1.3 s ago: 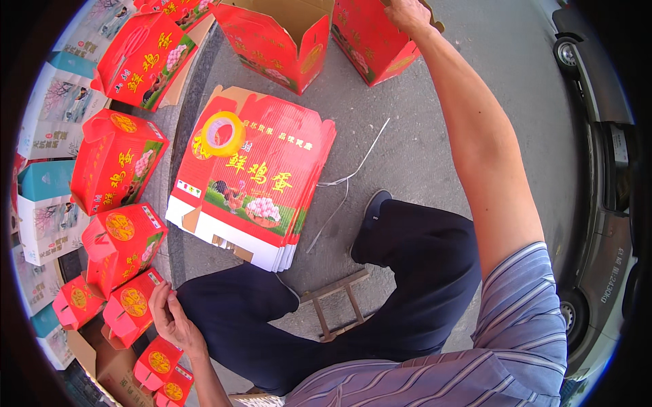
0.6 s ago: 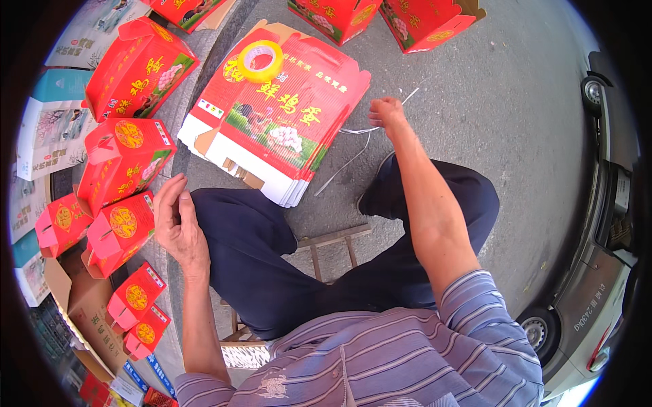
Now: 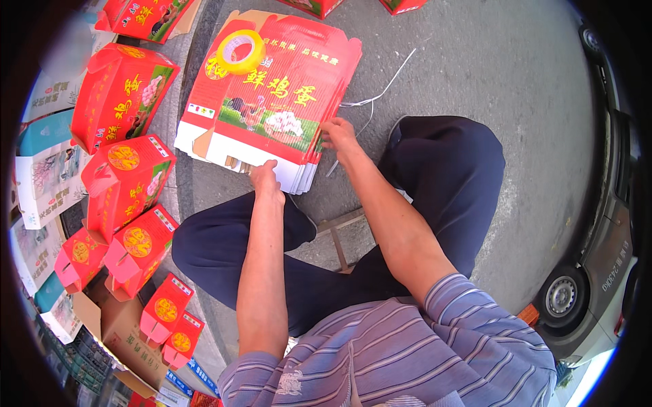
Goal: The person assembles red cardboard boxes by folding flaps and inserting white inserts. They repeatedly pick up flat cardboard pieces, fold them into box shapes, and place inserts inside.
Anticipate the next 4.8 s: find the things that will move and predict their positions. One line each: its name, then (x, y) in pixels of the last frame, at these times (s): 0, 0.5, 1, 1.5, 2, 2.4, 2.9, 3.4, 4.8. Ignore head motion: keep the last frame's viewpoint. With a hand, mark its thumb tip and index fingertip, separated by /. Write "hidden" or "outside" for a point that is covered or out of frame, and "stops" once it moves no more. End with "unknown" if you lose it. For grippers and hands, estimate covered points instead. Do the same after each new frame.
red printed folding cardboard box blank: (269, 100) (269, 100) (263, 99) (234, 120) (260, 168) (253, 187) (279, 151) (291, 142) (378, 223)
left hand: (274, 160)/(270, 159) (271, 168)/(265, 166) (257, 170)/(255, 170) (169, 219)/(176, 189) (177, 235)/(173, 208) (197, 256)/(180, 220) (285, 238)/(243, 177) (285, 205)/(235, 172) (297, 331)/(301, 324)
right hand: (319, 124)/(322, 123) (316, 133)/(322, 127) (305, 122)/(304, 124) (308, 123)/(291, 112) (351, 195)/(334, 196) (300, 280)/(299, 228) (307, 249)/(298, 190) (338, 223)/(326, 186) (448, 304)/(509, 227)

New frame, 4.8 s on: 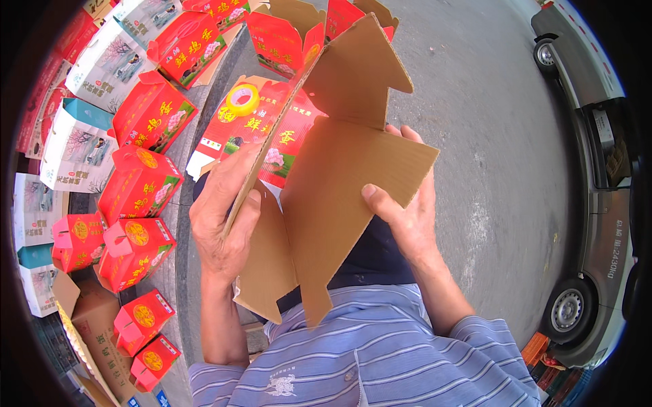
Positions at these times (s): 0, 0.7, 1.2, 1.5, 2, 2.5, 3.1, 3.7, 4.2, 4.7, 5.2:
red printed folding cardboard box blank: (321, 178) (328, 203) (317, 221) (303, 216) (308, 195) (310, 196) (283, 200) (301, 188) (299, 188) (323, 211) (274, 171)
left hand: (248, 193)/(251, 153) (256, 213)/(257, 175) (258, 209)/(252, 172) (250, 180)/(243, 146) (271, 153)/(266, 109) (145, 217)/(166, 154) (209, 233)/(199, 209) (214, 218)/(194, 187) (202, 202)/(184, 171) (246, 271)/(195, 216) (194, 252)/(188, 217)
right hand: (366, 188)/(396, 132) (354, 61)/(331, 82) (364, 104)/(339, 115) (359, 118)/(346, 109) (363, 116)/(352, 116) (372, 106)/(364, 105) (359, 120)/(342, 130) (364, 115)/(346, 123) (368, 107)/(350, 116) (373, 82)/(357, 91) (323, 53)/(316, 62)

